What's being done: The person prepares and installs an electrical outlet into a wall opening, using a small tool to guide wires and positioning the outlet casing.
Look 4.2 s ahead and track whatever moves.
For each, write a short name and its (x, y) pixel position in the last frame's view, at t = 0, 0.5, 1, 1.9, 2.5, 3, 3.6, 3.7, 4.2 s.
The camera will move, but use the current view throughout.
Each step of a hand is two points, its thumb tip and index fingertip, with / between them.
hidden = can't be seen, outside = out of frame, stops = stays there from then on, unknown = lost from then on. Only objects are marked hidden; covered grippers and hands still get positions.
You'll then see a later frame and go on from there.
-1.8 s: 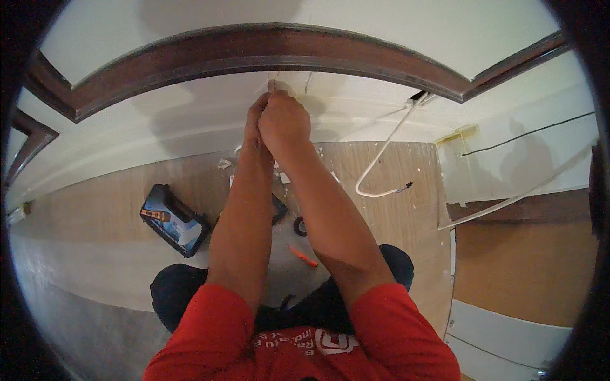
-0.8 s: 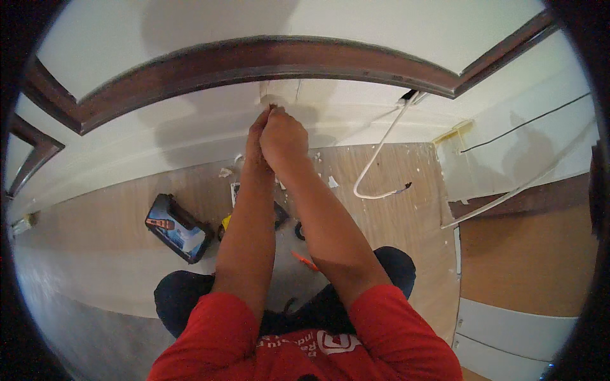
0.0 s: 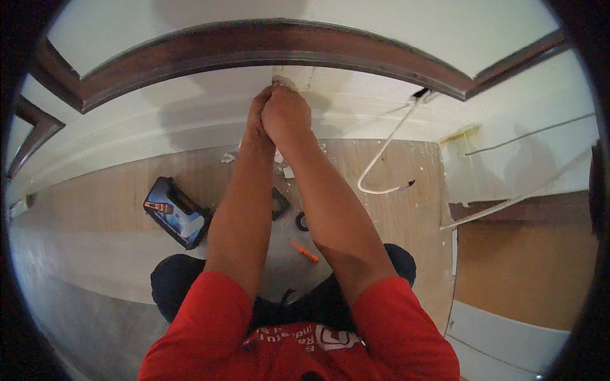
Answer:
orange hacksaw blade: (276, 84) (319, 81) (309, 75) (306, 74) (309, 78) (309, 74) hidden hidden hidden
left hand: (271, 93)/(282, 95) (313, 90)/(323, 92) (310, 84)/(310, 87) (309, 81)/(307, 82) (306, 88)/(301, 91) (308, 83)/(305, 85) (315, 77)/(310, 83) (314, 77)/(309, 83) (308, 79)/(303, 86)
right hand: (271, 100)/(276, 100) (318, 106)/(321, 100) (304, 103)/(312, 99) (288, 105)/(303, 92) (286, 111)/(300, 99) (289, 108)/(306, 95) (295, 103)/(311, 95) (295, 105)/(310, 95) (289, 111)/(304, 100)

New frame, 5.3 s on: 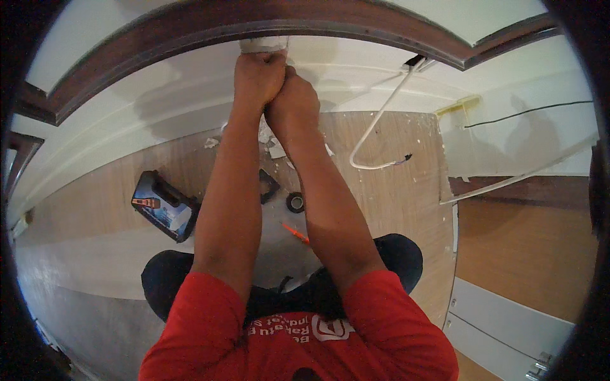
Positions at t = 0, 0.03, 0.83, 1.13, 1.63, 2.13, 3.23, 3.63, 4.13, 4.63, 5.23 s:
left hand: (283, 52)/(276, 60) (283, 53)/(277, 62) (283, 50)/(280, 59) (284, 49)/(281, 59) (280, 44)/(272, 46) (285, 67)/(283, 61) (280, 62)/(278, 65) (273, 68)/(276, 69) (278, 64)/(275, 71) (277, 62)/(274, 68) (277, 67)/(272, 74)

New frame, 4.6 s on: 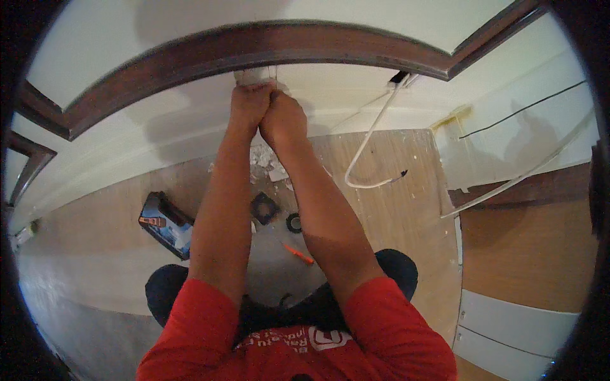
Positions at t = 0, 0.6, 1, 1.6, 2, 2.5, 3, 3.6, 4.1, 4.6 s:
orange hacksaw blade: hidden hidden hidden (276, 86) (283, 124) (295, 181) (265, 82) (265, 78) (267, 75) (274, 76)
left hand: (272, 90)/(271, 96) (273, 95)/(269, 102) (274, 94)/(270, 103) (276, 95)/(267, 97) (272, 96)/(272, 102) (268, 87)/(276, 92) (272, 89)/(273, 93) (271, 85)/(276, 85) (279, 87)/(278, 86) (267, 78)/(273, 76)
right hand: (266, 108)/(272, 108) (266, 115)/(272, 113) (269, 112)/(274, 112) (266, 110)/(272, 107) (268, 114)/(273, 112) (274, 104)/(273, 106) (274, 97)/(276, 106) (278, 93)/(284, 104) (280, 91)/(286, 101) (273, 86)/(282, 93)

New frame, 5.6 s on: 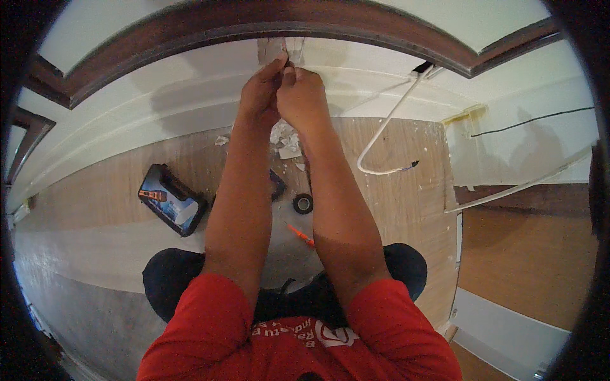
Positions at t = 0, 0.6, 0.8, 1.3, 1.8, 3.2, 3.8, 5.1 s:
orange hacksaw blade: (306, 157) (285, 136) (284, 132) (279, 125) (297, 139) (281, 147) (273, 139) (260, 135)
left hand: (278, 56)/(289, 63) (275, 53)/(278, 71) (267, 53)/(267, 67) (261, 50)/(267, 58) (269, 64)/(281, 63) (261, 63)/(268, 70) (257, 61)/(262, 68) (260, 56)/(265, 58)
right hand: (286, 68)/(285, 74) (280, 65)/(268, 75) (269, 61)/(261, 73) (267, 55)/(261, 66) (280, 67)/(279, 75) (271, 67)/(266, 72) (265, 62)/(261, 65) (268, 54)/(262, 56)

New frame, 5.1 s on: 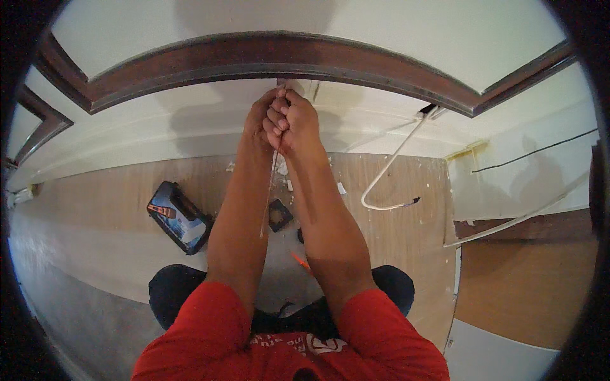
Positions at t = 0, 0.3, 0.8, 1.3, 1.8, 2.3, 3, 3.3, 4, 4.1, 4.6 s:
orange hacksaw blade: (274, 167) (279, 167) (314, 171) (318, 96) (317, 89) (298, 122) (277, 163) (268, 154) (235, 164) (237, 163) hidden
left hand: (279, 89)/(283, 92) (276, 96)/(282, 98) (291, 99)/(286, 95) (297, 100)/(292, 90) (303, 105)/(290, 82) (285, 106)/(283, 104) (297, 109)/(298, 106) (297, 105)/(296, 105) (302, 128)/(289, 103) (302, 130)/(288, 104) (293, 128)/(285, 105)
right hand: (287, 89)/(282, 91) (289, 92)/(286, 95) (310, 112)/(298, 118) (321, 109)/(322, 109) (316, 107)/(321, 105) (309, 114)/(309, 116) (300, 109)/(290, 116) (297, 103)/(284, 110) (295, 95)/(283, 101) stops

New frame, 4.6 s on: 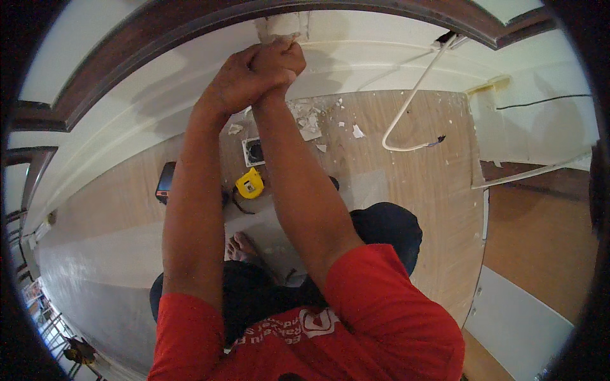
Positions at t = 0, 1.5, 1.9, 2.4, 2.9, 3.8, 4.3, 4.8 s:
orange hacksaw blade: hidden (278, 149) (319, 129) (314, 129) (323, 123) (317, 106) (298, 112) (291, 117)
left hand: (289, 75)/(276, 51) (323, 71)/(287, 55) (328, 55)/(298, 56) (231, 45)/(243, 55) (234, 44)/(241, 51) (240, 40)/(246, 45) (222, 49)/(237, 56) (219, 46)/(234, 56)
right hand: (280, 36)/(270, 50) (288, 44)/(279, 52) (297, 38)/(286, 44) (297, 45)/(291, 44) (300, 44)/(292, 47) (296, 33)/(288, 33) (286, 48)/(278, 48) (280, 47)/(271, 50)

